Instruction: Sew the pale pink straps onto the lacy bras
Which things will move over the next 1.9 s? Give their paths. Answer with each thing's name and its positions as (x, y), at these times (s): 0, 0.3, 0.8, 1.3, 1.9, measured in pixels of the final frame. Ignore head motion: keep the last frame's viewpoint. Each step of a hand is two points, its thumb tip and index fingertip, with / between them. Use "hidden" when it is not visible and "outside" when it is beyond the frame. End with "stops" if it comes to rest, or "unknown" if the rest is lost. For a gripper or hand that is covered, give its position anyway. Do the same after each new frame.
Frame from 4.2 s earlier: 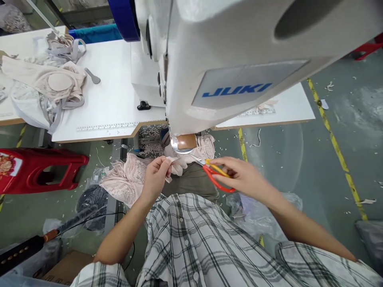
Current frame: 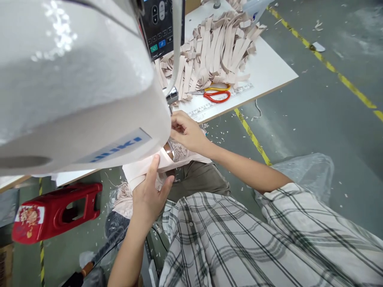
pale pink lacy bra: (157, 163) (156, 164) (155, 165) (164, 174) (184, 191)
left hand: (169, 177)/(156, 157) (168, 176)/(155, 157) (169, 176)/(152, 156) (197, 195)/(174, 170) (187, 195)/(194, 178)
right hand: (165, 131)/(165, 129) (168, 131)/(167, 130) (169, 133)/(168, 133) (179, 164)/(179, 159) (190, 184)/(185, 184)

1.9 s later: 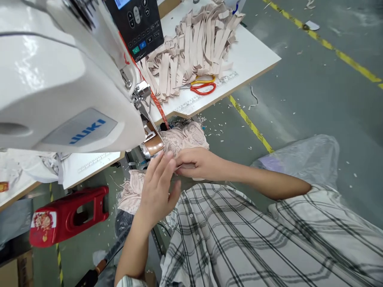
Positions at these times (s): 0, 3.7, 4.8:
pale pink lacy bra: (171, 177) (139, 203) (133, 193)
pale pink lacy bra: (189, 137) (172, 152) (187, 165)
left hand: (175, 180)/(176, 163) (135, 218)/(140, 226) (170, 162)/(169, 160)
right hand: (177, 170)/(173, 171) (162, 166)/(162, 158) (161, 71)/(159, 76)

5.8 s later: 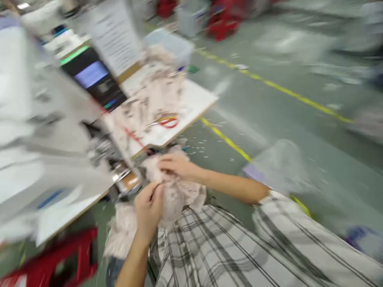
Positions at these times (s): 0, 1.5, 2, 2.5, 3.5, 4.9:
pale pink lacy bra: (174, 195) (134, 205) (136, 203) (137, 198) (142, 195) (133, 198)
left hand: (162, 186)/(163, 179) (117, 194)/(123, 187) (118, 194)/(124, 188) (121, 196)/(126, 188) (116, 202)/(121, 195) (115, 195)/(118, 190)

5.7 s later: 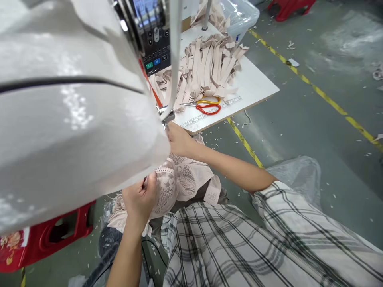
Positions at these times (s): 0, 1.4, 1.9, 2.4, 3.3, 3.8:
pale pink lacy bra: (177, 180) (168, 186) (171, 191) (181, 211) (194, 211) (188, 183)
pale pink strap: hidden hidden (163, 175) (197, 233) (234, 158) (227, 156)
left hand: (152, 173)/(152, 166) (133, 179)/(136, 187) (158, 186)/(146, 184) (152, 209)/(157, 217) (175, 221)/(172, 224) (149, 187)/(146, 180)

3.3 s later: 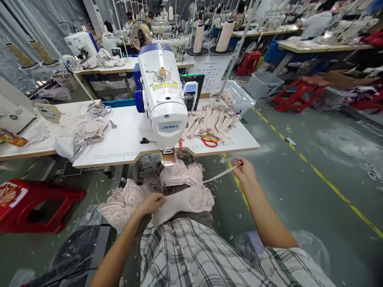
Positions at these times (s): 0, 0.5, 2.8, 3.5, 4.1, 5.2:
pale pink lacy bra: (183, 199) (184, 182) (239, 195) (190, 174) (186, 174) (181, 169)
pale pink strap: (220, 174) (215, 167) (231, 181) (188, 166) (187, 167) (175, 155)
left hand: (167, 199)/(164, 204) (155, 173)/(154, 170) unknown
right hand: (236, 151)/(243, 158) (218, 154)/(222, 155) (228, 181)/(217, 183) (188, 164)/(187, 168) (185, 169)/(183, 172) (175, 153)/(176, 158)

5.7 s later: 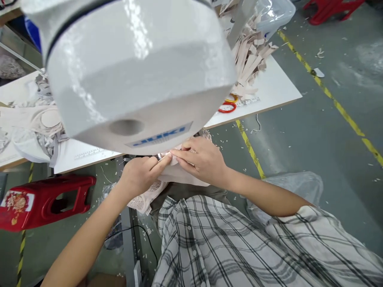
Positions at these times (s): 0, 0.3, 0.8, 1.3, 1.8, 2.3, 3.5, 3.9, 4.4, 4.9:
red and yellow scissors: (226, 105) (226, 105) (226, 105) (226, 105) (226, 105) (226, 105) (226, 105) (226, 105) (226, 105) (222, 126)
pale pink lacy bra: (183, 172) (186, 171) (196, 169) (212, 166) (191, 163) (185, 164) (170, 186) (177, 189) (187, 182) (186, 187)
pale pink strap: (174, 155) hidden hidden hidden hidden hidden (156, 178) (158, 174) (169, 166) (167, 176)
left hand: (154, 166)/(169, 158) (163, 167)/(171, 157) (170, 165)/(171, 153) (171, 166)/(169, 152) (167, 164)/(168, 151) (164, 166)/(160, 160) (150, 178)/(155, 180) (155, 180)/(160, 177) (164, 168)/(165, 178) (165, 172)/(171, 176)
right hand: (179, 158)/(171, 153) (182, 157)/(177, 143) (176, 142)/(165, 139) (175, 141)/(164, 137) (180, 142)/(168, 133) (179, 147)/(172, 131) (157, 185)/(156, 184) (160, 179)/(157, 171) (187, 154)/(180, 153) (222, 130)/(221, 119)

